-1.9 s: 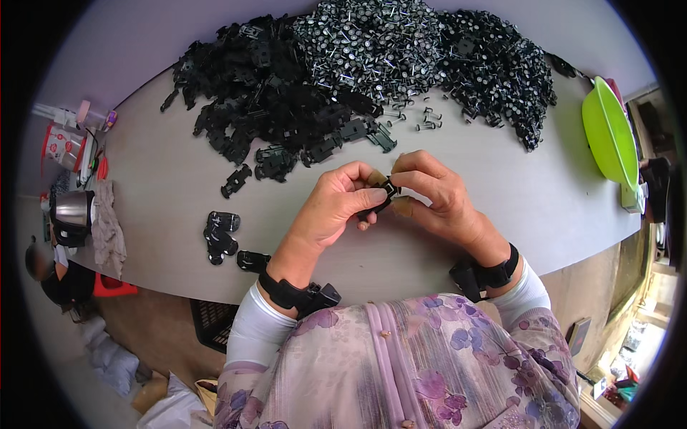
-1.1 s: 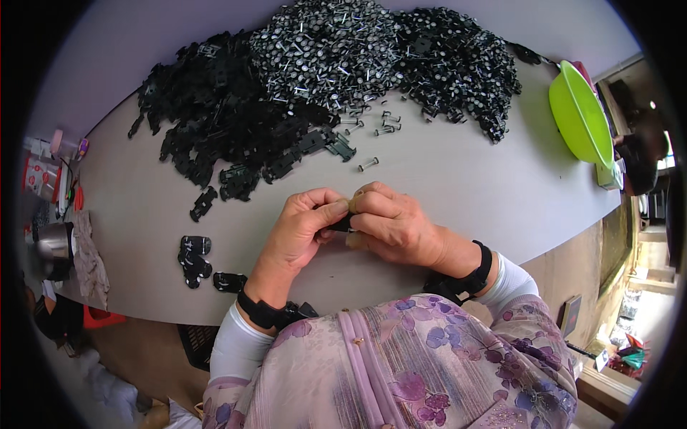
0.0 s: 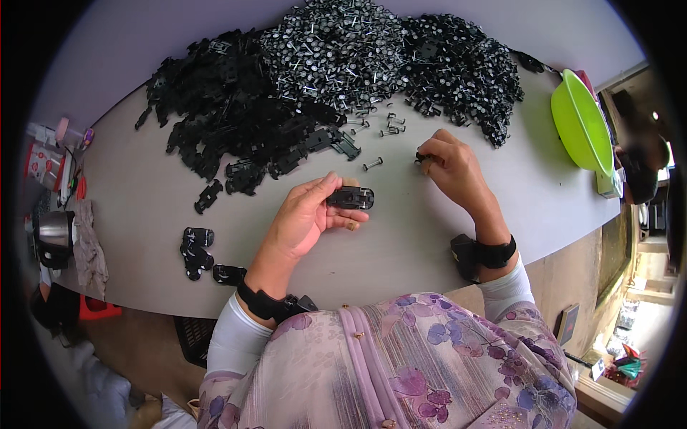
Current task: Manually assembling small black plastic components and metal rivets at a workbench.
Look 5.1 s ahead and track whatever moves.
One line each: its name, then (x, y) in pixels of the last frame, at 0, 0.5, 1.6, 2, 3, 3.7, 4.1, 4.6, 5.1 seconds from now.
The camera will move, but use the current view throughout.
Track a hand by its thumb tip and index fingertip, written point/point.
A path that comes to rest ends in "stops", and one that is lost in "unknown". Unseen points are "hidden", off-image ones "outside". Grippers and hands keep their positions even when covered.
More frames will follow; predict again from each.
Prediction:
black plastic toy car chassis: (350, 197) (344, 202) (218, 273) (204, 270) stops
black plastic toy car chassis: (208, 195) (208, 195) (208, 195) (203, 199) (348, 200) (358, 197) stops
metal axle with small wheels: (372, 164) (372, 164) hidden hidden (364, 199) (365, 198) (364, 197) (367, 194) (368, 191)
small black wheeled gearbox: (422, 158) (352, 200) hidden hidden hidden hidden hidden hidden hidden
small black wheeled gearbox: hidden hidden hidden hidden hidden (456, 124) (412, 174) (411, 179) (401, 179)
left hand: (328, 172)/(353, 186) (339, 190)/(347, 200) (215, 271)/(205, 273) (203, 196)/(196, 189) (348, 189)/(357, 191) (349, 193)/(355, 195) (351, 191)/(356, 189) (351, 186)/(358, 186) (344, 178)/(358, 183)
right hand: (430, 162)/(423, 153) (364, 207)/(360, 201) (362, 172)/(370, 168) (374, 175)/(376, 172) (374, 208)/(372, 205) (460, 126)/(457, 119) (422, 165)/(418, 159) (416, 174)/(415, 172) (411, 174)/(406, 169)

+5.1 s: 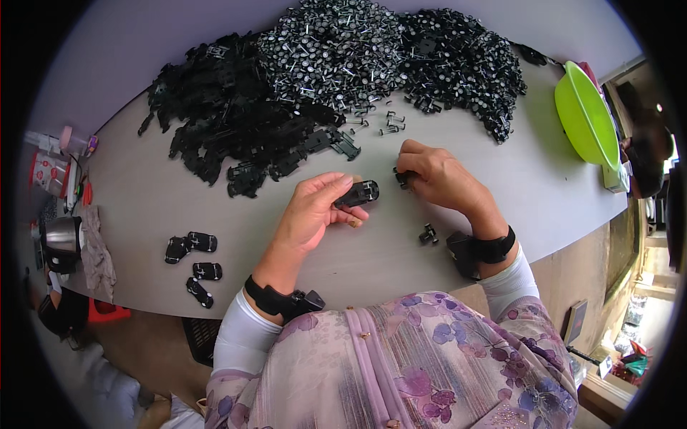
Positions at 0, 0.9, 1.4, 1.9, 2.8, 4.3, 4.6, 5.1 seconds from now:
black plastic toy car chassis: (356, 194) (352, 210) (336, 231) (203, 257) stops
black plastic toy car chassis: hidden hidden hidden hidden (279, 173) (353, 218) (356, 213) (355, 204)
small black wheeled gearbox: (404, 178) (355, 208) hidden hidden hidden hidden hidden hidden
small black wheeled gearbox: (428, 234) hidden hidden (404, 197) hidden (436, 164) (426, 174) (412, 189)
left hand: (346, 178)/(360, 183) (347, 194)/(348, 208) (340, 226)/(326, 225) (209, 252)/(196, 249) (273, 161)/(273, 169) (354, 212)/(353, 213) (358, 209)/(356, 211) (352, 198)/(358, 191)
right hand: (415, 173)/(409, 168) (371, 217)/(369, 215) (376, 237)/(373, 225) (416, 196)/(413, 193) (372, 139)/(376, 139) (374, 223)/(377, 221) (413, 195)/(407, 186) (422, 184)/(421, 185)

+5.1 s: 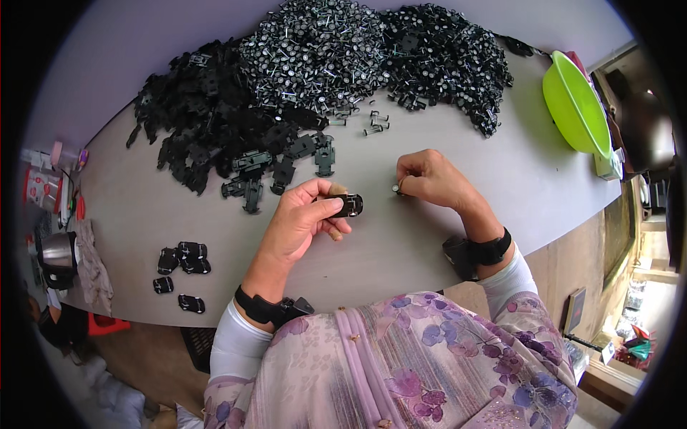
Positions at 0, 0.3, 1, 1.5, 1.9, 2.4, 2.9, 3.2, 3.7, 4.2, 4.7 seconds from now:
black plastic toy car chassis: (341, 206) (343, 205) (347, 207) (342, 206) (339, 219) (217, 269) (209, 269) stops
black plastic toy car chassis: (252, 195) (252, 195) (252, 195) (252, 195) (252, 195) (252, 195) (255, 188) (256, 183) (249, 183) (331, 199) (343, 214)
small black wheeled gearbox: (398, 188) (404, 186) (387, 185) (346, 205) hidden hidden hidden hidden hidden hidden hidden
left hand: (337, 200)/(343, 193) (337, 198)/(346, 193) (331, 183)/(351, 195) (332, 191)/(345, 201) (340, 215)/(333, 222) (213, 272)/(199, 274) (255, 191)/(248, 180) (258, 189)/(250, 173) (249, 188)/(250, 173) (328, 197)/(332, 188) (338, 204)/(342, 205)
right hand: (409, 182)/(408, 183) (420, 175)/(409, 170) (393, 187)/(383, 178) (365, 211)/(364, 209) (353, 228)/(353, 223) (372, 130)/(372, 127) (388, 168)/(379, 154) (388, 164)/(381, 147) (383, 173)/(380, 158) (360, 207)/(353, 190) (360, 227)/(367, 222)

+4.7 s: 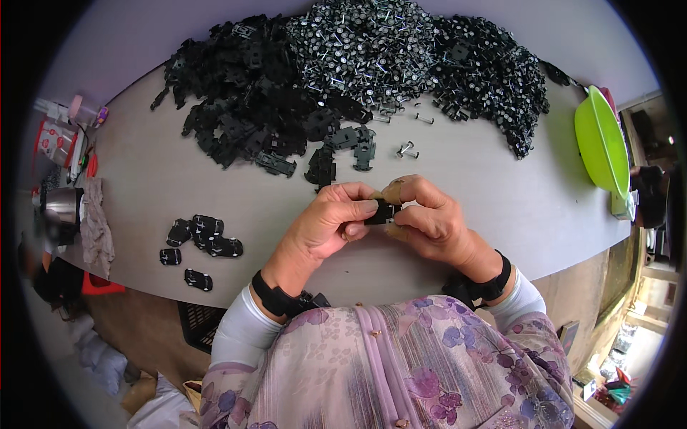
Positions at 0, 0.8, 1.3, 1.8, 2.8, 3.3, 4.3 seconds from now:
black plastic toy car chassis: (380, 211) (383, 213) (383, 208) (382, 205) (375, 225) (326, 243) hidden
small black wheeled gearbox: hidden (467, 120) (443, 173) (425, 182) (376, 220) hidden hidden
left hand: (373, 201)/(376, 201) (374, 204)/(379, 205) (373, 199)/(379, 199) (371, 191)/(386, 196) (371, 205)/(378, 220) (327, 239)/(308, 238) (332, 174)/(325, 167)
right hand: (391, 226)/(400, 223) (469, 126)/(466, 115) (449, 165)/(450, 170) (440, 191)/(434, 183) (384, 235)/(389, 231) (378, 226)/(374, 214) (402, 192)/(402, 178)

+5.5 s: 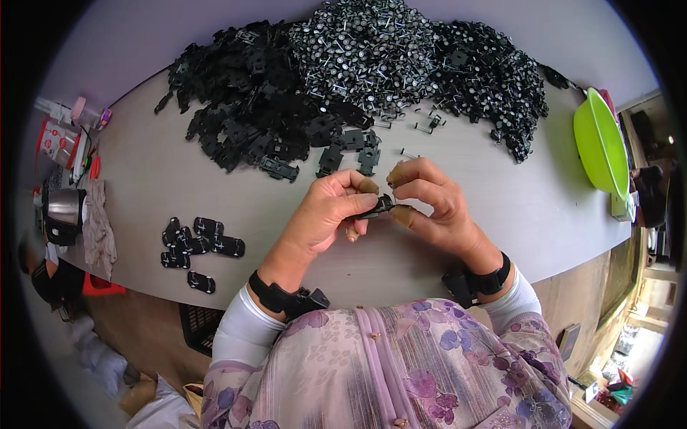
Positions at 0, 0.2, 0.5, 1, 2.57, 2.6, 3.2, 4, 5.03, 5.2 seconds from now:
black plastic toy car chassis: (374, 207) (375, 206) (377, 208) (381, 208) (379, 202) (380, 201) (351, 223) (262, 250) stops
black plastic toy car chassis: (330, 161) (330, 161) (330, 161) (330, 161) (330, 161) (330, 161) (330, 161) hidden (360, 200) (364, 199)
left hand: (374, 194)/(374, 188) (377, 195)/(379, 191) (372, 193)/(378, 201) (377, 194)/(383, 200) (371, 192)/(376, 201) (371, 192)/(375, 201) (351, 223)/(333, 221) (332, 165)/(328, 136) (363, 195)/(359, 193) (361, 195)/(357, 190)
right hand: (399, 211)/(397, 198) (394, 219)/(394, 206) (395, 220)/(400, 216) (406, 202)/(408, 187) (400, 209)/(398, 203) (401, 210)/(398, 203) (396, 205)/(391, 194) (428, 184)/(418, 164) (387, 216)/(383, 197) (387, 219)/(383, 200)

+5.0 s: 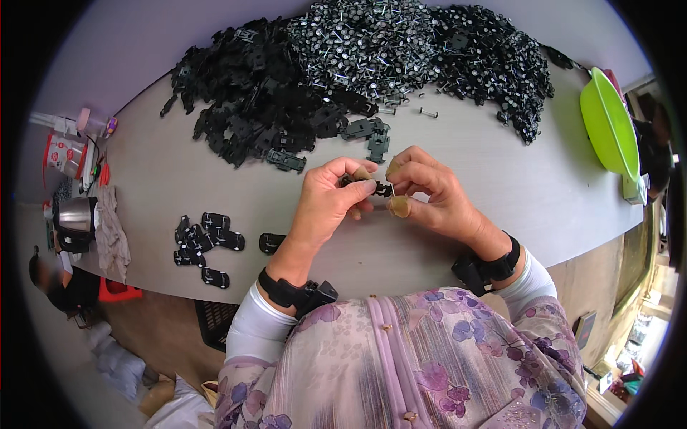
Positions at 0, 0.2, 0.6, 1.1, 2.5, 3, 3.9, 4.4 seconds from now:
black plastic toy car chassis: (367, 187) (371, 185) (377, 193) (374, 195) (380, 191) (378, 192) (388, 195) (311, 230)
left hand: (371, 182)/(367, 180) (369, 183)/(365, 177) (380, 193)/(377, 185) (378, 195)/(376, 190) (377, 183)/(384, 186) (373, 181)/(379, 189) (381, 188)/(387, 196) (309, 223)/(291, 226)
right hand: (396, 202)/(391, 183) (396, 205)/(391, 186) (396, 202)/(393, 186) (396, 207)/(394, 195) (402, 195)/(406, 190) (402, 196)/(400, 192) (399, 206)/(399, 203) (440, 130)/(438, 120)

